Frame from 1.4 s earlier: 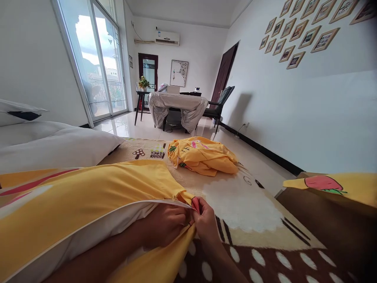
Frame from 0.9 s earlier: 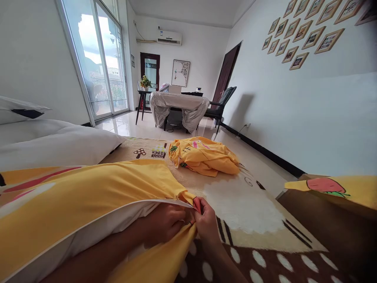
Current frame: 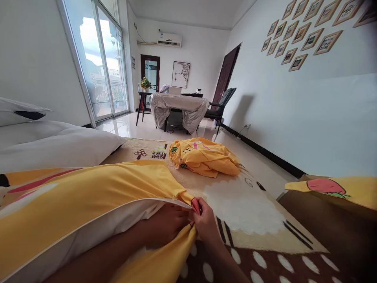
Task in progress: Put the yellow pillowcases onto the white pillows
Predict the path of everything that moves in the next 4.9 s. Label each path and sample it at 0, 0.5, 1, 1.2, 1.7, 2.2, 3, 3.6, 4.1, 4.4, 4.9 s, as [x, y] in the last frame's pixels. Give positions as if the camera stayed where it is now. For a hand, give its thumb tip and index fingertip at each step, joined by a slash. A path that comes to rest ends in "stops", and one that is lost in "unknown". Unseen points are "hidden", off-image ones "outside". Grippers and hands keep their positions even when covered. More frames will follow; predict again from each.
left hand: [188, 230]/[192, 230] [187, 226]/[188, 229] [186, 230]/[189, 227] [187, 231]/[192, 229] [184, 225]/[191, 229] [183, 217]/[192, 222] [183, 216]/[191, 221] [186, 220]/[190, 224] [183, 220]/[185, 224] [182, 223]/[187, 219] [181, 222]/[188, 221]
right hand: [190, 209]/[192, 208] [196, 218]/[192, 212] [189, 208]/[192, 208] [188, 213]/[192, 212] [190, 214]/[191, 213] [185, 208]/[194, 213] [185, 210]/[190, 213] [183, 209]/[189, 213] [184, 211]/[187, 214] [182, 215]/[185, 218] [183, 218]/[185, 220]

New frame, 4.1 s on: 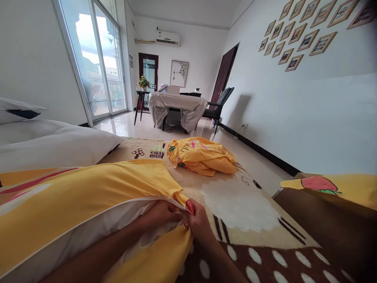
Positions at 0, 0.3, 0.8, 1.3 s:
left hand: [180, 218]/[182, 222] [180, 221]/[184, 217] [178, 220]/[185, 220] [182, 218]/[185, 215]
right hand: [181, 210]/[185, 213] [179, 214]/[182, 216] [180, 216]/[182, 219] [191, 197]/[187, 207]

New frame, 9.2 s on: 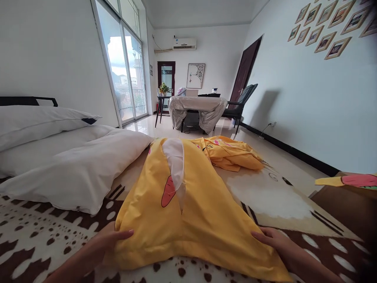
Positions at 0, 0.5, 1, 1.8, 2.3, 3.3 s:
yellow carrot-print pillowcase: [190, 200] [187, 201] [188, 201] [187, 205] [186, 198] [184, 172]
white pillow: [176, 167] [176, 168] [176, 167] [175, 168] [174, 166] [174, 156]
left hand: [136, 231]/[141, 224] [133, 234]/[137, 221] [133, 234]/[139, 233] unknown
right hand: [248, 230]/[244, 239] [241, 240]/[239, 245] [243, 246]/[232, 242] [250, 252]/[261, 258] [238, 233]/[239, 237] [189, 184]/[178, 198]

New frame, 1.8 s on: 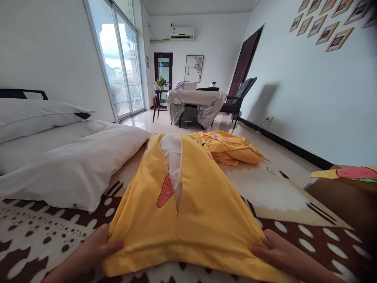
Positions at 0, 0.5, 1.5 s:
yellow carrot-print pillowcase: [186, 200] [186, 193] [184, 167]
white pillow: [174, 164] [173, 161] [173, 151]
right hand: [248, 243]/[259, 247] [238, 226]/[239, 229] [189, 180]/[177, 193]

